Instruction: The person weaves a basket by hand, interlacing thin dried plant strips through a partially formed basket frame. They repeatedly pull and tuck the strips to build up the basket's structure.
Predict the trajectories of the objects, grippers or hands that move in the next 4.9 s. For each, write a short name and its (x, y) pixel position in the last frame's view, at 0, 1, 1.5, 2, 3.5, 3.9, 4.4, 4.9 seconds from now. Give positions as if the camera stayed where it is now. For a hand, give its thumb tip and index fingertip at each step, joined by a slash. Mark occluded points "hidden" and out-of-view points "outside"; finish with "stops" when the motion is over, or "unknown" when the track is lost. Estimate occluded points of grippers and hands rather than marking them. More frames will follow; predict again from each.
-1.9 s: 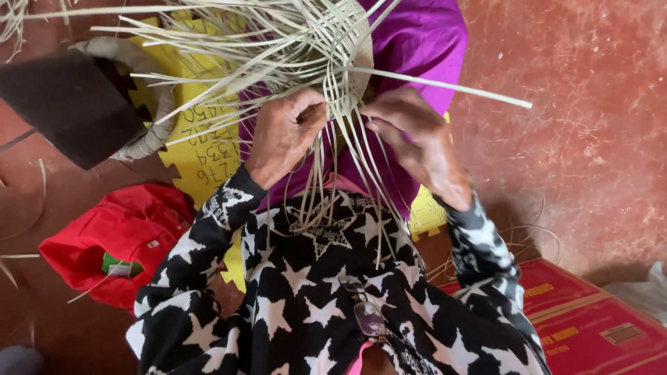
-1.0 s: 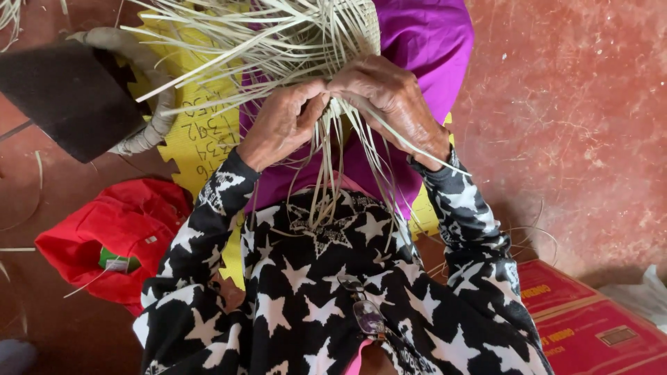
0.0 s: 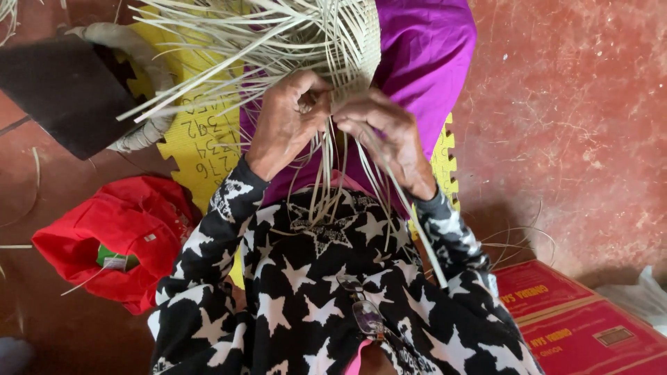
partially woven straw basket: (333, 47) (342, 49) (343, 50) (341, 50) (339, 46) (344, 51) (357, 61) (356, 66)
left hand: (326, 97)/(326, 100) (338, 102)/(340, 102) (346, 111)/(347, 107) (338, 109)/(344, 103) (325, 90)/(331, 89) (343, 97)/(338, 97) (359, 112)/(357, 112) (352, 113)/(355, 112)
right hand: (391, 162)/(337, 120) (343, 126)/(346, 113) (349, 114)/(355, 112) (347, 124)/(348, 124) (358, 119)/(349, 126) (362, 126)/(354, 127) (351, 130)/(348, 128) (355, 133)/(347, 140)

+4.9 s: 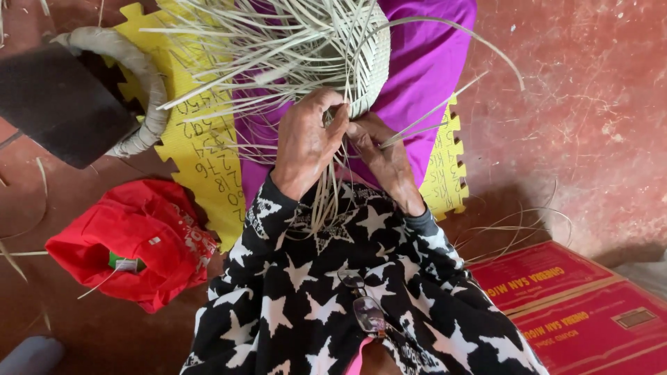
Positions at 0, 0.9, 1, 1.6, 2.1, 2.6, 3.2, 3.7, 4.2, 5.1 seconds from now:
partially woven straw basket: (344, 56) (345, 55) (344, 50) (342, 41) (343, 43) (341, 47) stops
left hand: (343, 107)/(346, 106) (339, 106)/(340, 108) (341, 102)/(343, 101) (342, 104)/(348, 94) (338, 103)/(342, 101) (330, 99)/(329, 101) (339, 85)/(332, 101) (340, 97)/(337, 97) stops
right hand: (347, 128)/(340, 135) (375, 109)/(378, 100) (377, 107)/(387, 90) (384, 99)/(369, 80) (360, 98)/(360, 92) (341, 114)/(343, 110) (397, 135)/(393, 130) (343, 121)/(349, 125) (364, 129)/(365, 124) (349, 129)/(347, 117)

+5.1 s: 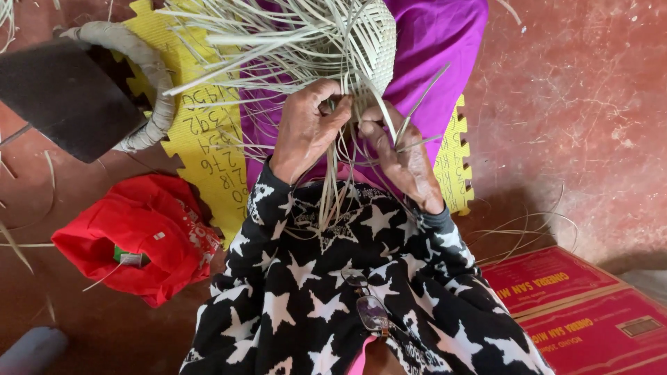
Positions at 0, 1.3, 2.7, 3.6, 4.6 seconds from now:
partially woven straw basket: (349, 50) (342, 45) (344, 43) (344, 44) (333, 48)
right hand: (356, 129)/(354, 116) (418, 176)/(399, 128) (383, 118)/(386, 76) (370, 109)/(356, 115) (373, 102)/(384, 100)

